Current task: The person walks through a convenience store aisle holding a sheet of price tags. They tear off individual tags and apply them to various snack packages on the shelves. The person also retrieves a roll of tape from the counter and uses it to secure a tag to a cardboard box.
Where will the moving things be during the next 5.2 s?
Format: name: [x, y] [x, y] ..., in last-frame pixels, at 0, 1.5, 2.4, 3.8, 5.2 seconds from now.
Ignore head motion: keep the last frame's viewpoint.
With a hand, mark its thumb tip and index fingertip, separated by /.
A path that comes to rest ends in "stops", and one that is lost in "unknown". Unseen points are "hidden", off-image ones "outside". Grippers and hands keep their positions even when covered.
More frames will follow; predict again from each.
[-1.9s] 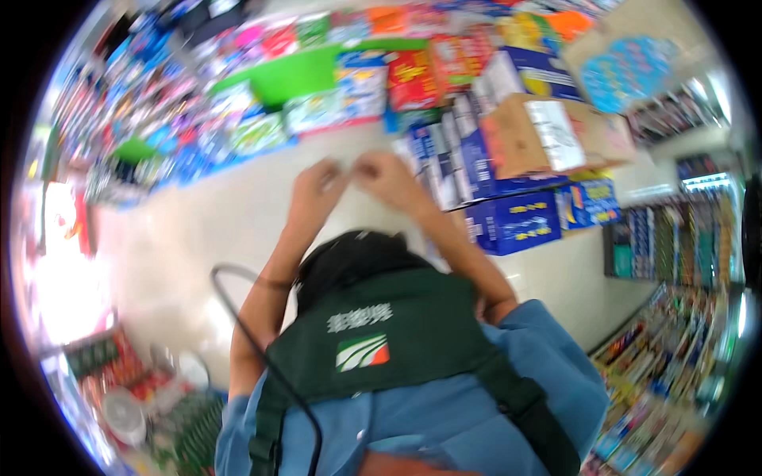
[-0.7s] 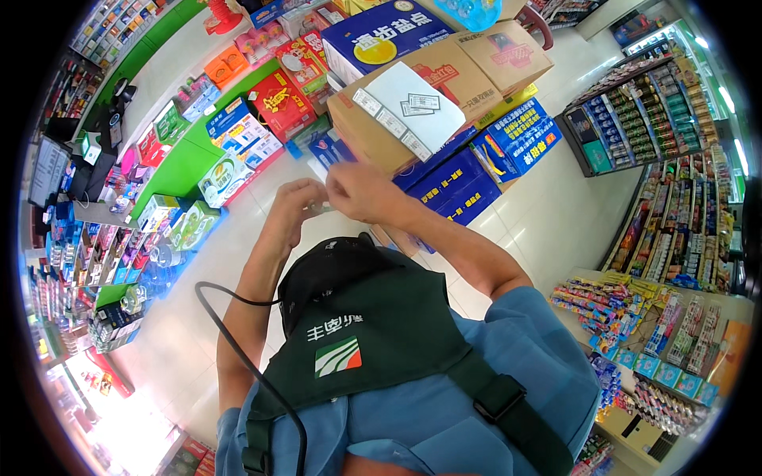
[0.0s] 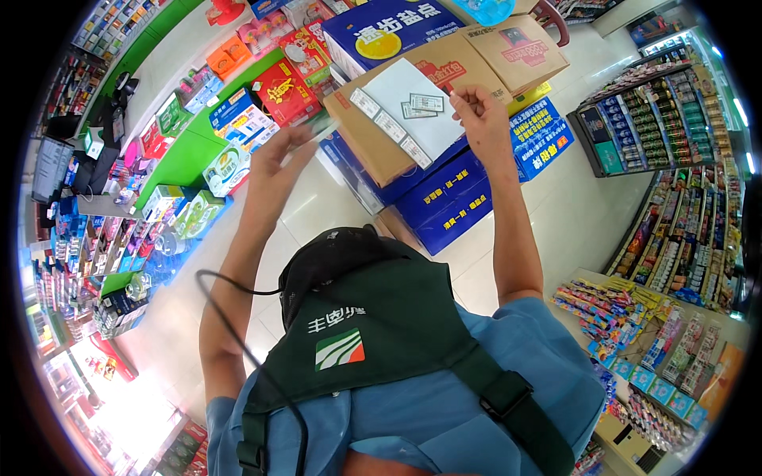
clear tape roll: [317, 130] [360, 110] [360, 110] hidden hidden
small white price tag: [426, 104] [239, 187] [146, 323] [104, 293] [103, 272]
short strip of tape: [450, 88] [252, 142] [135, 299] [102, 276] [102, 255]
left hand: [315, 147]/[314, 139] [246, 193]/[257, 190] [153, 322]/[158, 318] [106, 294]/[110, 293] [105, 273]/[108, 273]
right hand: [449, 102]/[450, 97] [257, 173]/[253, 141] [147, 312]/[136, 297] [105, 289]/[103, 275] [104, 267]/[102, 256]

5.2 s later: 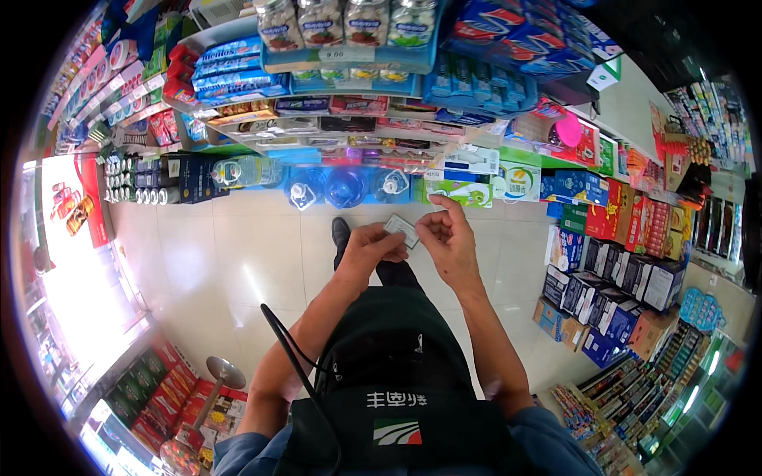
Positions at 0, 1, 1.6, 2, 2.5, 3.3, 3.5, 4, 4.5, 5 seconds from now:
small white price tag: [401, 231] [443, 227] [462, 234] [459, 245] [452, 231] [403, 252] [395, 257] [407, 245] [420, 243] [440, 247]
short strip of tape: [432, 199] hidden [473, 211] [465, 217] hidden hidden hidden hidden hidden [440, 225]
left hand: [400, 236]/[404, 240] [442, 232]/[440, 237] [459, 240]/[455, 241] [455, 248]/[450, 250] [455, 251]/[451, 243] [396, 264]/[395, 265] [385, 270]/[382, 273] [396, 260]/[386, 259] [424, 258]/[422, 242] [443, 248]/[436, 245]
right hand: [422, 229]/[431, 201] [477, 232]/[477, 226] [483, 243]/[478, 213] [474, 241]/[467, 216] [469, 238]/[464, 211] [404, 246]/[409, 242] [386, 262]/[394, 248] [399, 256]/[421, 245] [428, 252]/[438, 249] [447, 243]/[449, 243]

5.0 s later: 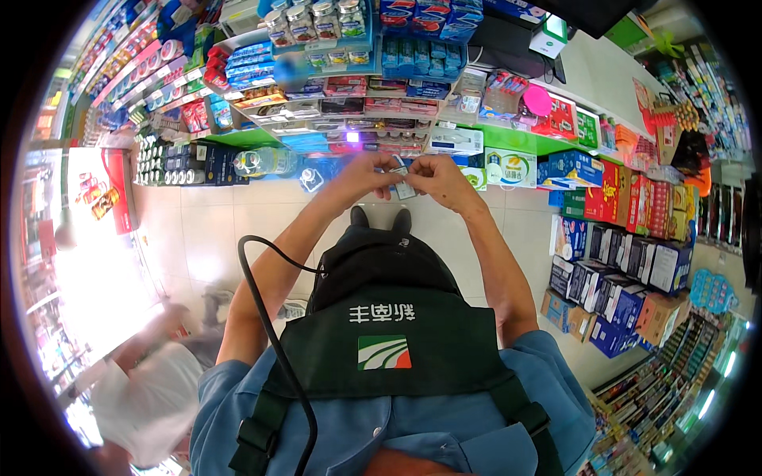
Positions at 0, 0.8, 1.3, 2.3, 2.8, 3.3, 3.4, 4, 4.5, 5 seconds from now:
small white price tag: [402, 182] [408, 141] [414, 101] [416, 92] [411, 96] [414, 93] [412, 93] [411, 93] [412, 95] [412, 102]
short strip of tape: [401, 163] [410, 135] [415, 98] [414, 86] [413, 90] [414, 85] [414, 86] [413, 87] stops
left hand: [402, 178]/[400, 180] [400, 140]/[401, 140] [405, 102]/[404, 98] [408, 85]/[404, 82] [408, 87]/[404, 84] [408, 86]/[404, 84] [407, 86]/[404, 83] [407, 86]/[406, 77] [406, 88]/[405, 76] [401, 85]/[402, 72]
right hand: [408, 179]/[413, 182] [415, 145]/[415, 142] [425, 106]/[427, 103] [421, 93]/[432, 89] [418, 91]/[432, 80] [418, 84]/[429, 76] [418, 84]/[429, 78] [417, 84]/[429, 78] [425, 84]/[431, 73] [435, 80]/[438, 69]

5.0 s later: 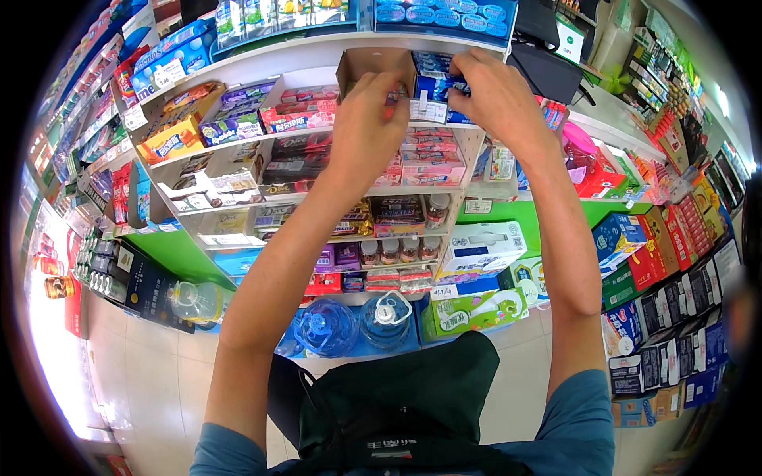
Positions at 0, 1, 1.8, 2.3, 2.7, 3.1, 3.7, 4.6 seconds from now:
blue Halls candy pack: [442, 81] [449, 83] [444, 84] [442, 84] [442, 83] [440, 85] [439, 84] [406, 74]
left hand: [402, 102]/[403, 75] [412, 94]/[419, 68] [415, 104]/[420, 70] [420, 102]/[420, 70] [420, 102]/[420, 71] [420, 104]/[420, 71] [418, 105]/[420, 71] [396, 104]/[401, 72]
right hand: [458, 90]/[459, 69] [469, 90]/[455, 70] [434, 93]/[439, 72] [430, 91]/[441, 73] [431, 91]/[443, 73] [431, 90]/[444, 71] [433, 91]/[444, 71] [409, 98]/[416, 86]

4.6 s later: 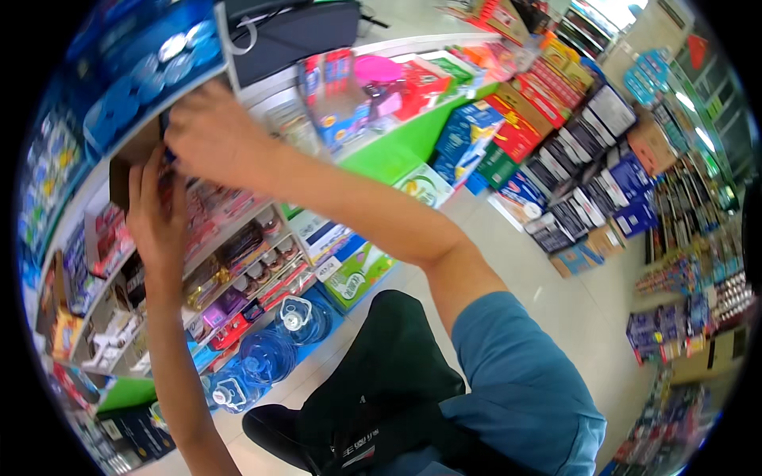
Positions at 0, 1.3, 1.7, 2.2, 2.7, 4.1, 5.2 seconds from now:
left hand: [179, 170]/[167, 140] [469, 386]/[459, 378] [516, 331]/[509, 335] [612, 294]/[606, 297] [645, 276]/[639, 280] [620, 158]/[617, 162] [560, 86]/[559, 91]
right hand: [186, 157]/[188, 140] [532, 471]/outside [625, 350]/[616, 353] [631, 399]/[624, 402] [659, 325]/[656, 324] [630, 148]/[631, 150] [549, 65]/[547, 67]

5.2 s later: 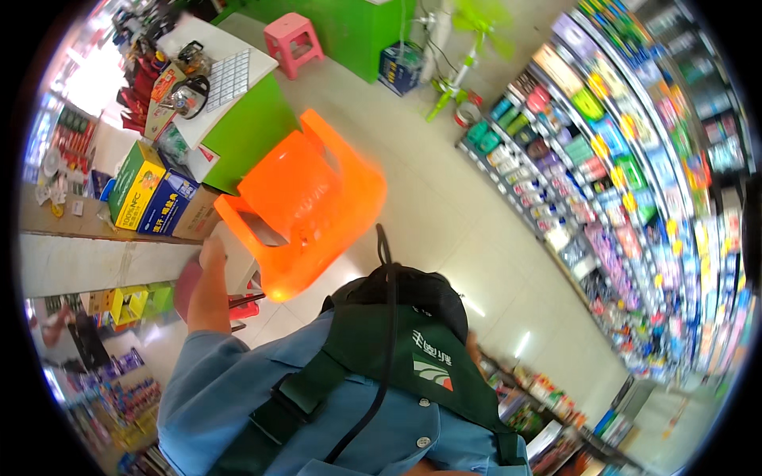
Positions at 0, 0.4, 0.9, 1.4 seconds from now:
left hand: [218, 225]/[217, 225] [327, 169]/[319, 169] [320, 124]/[313, 127] [274, 29]/[273, 33]
right hand: [451, 329]/[449, 325] [491, 249]/[487, 251] [440, 75]/[441, 81] [366, 35]/[370, 36]

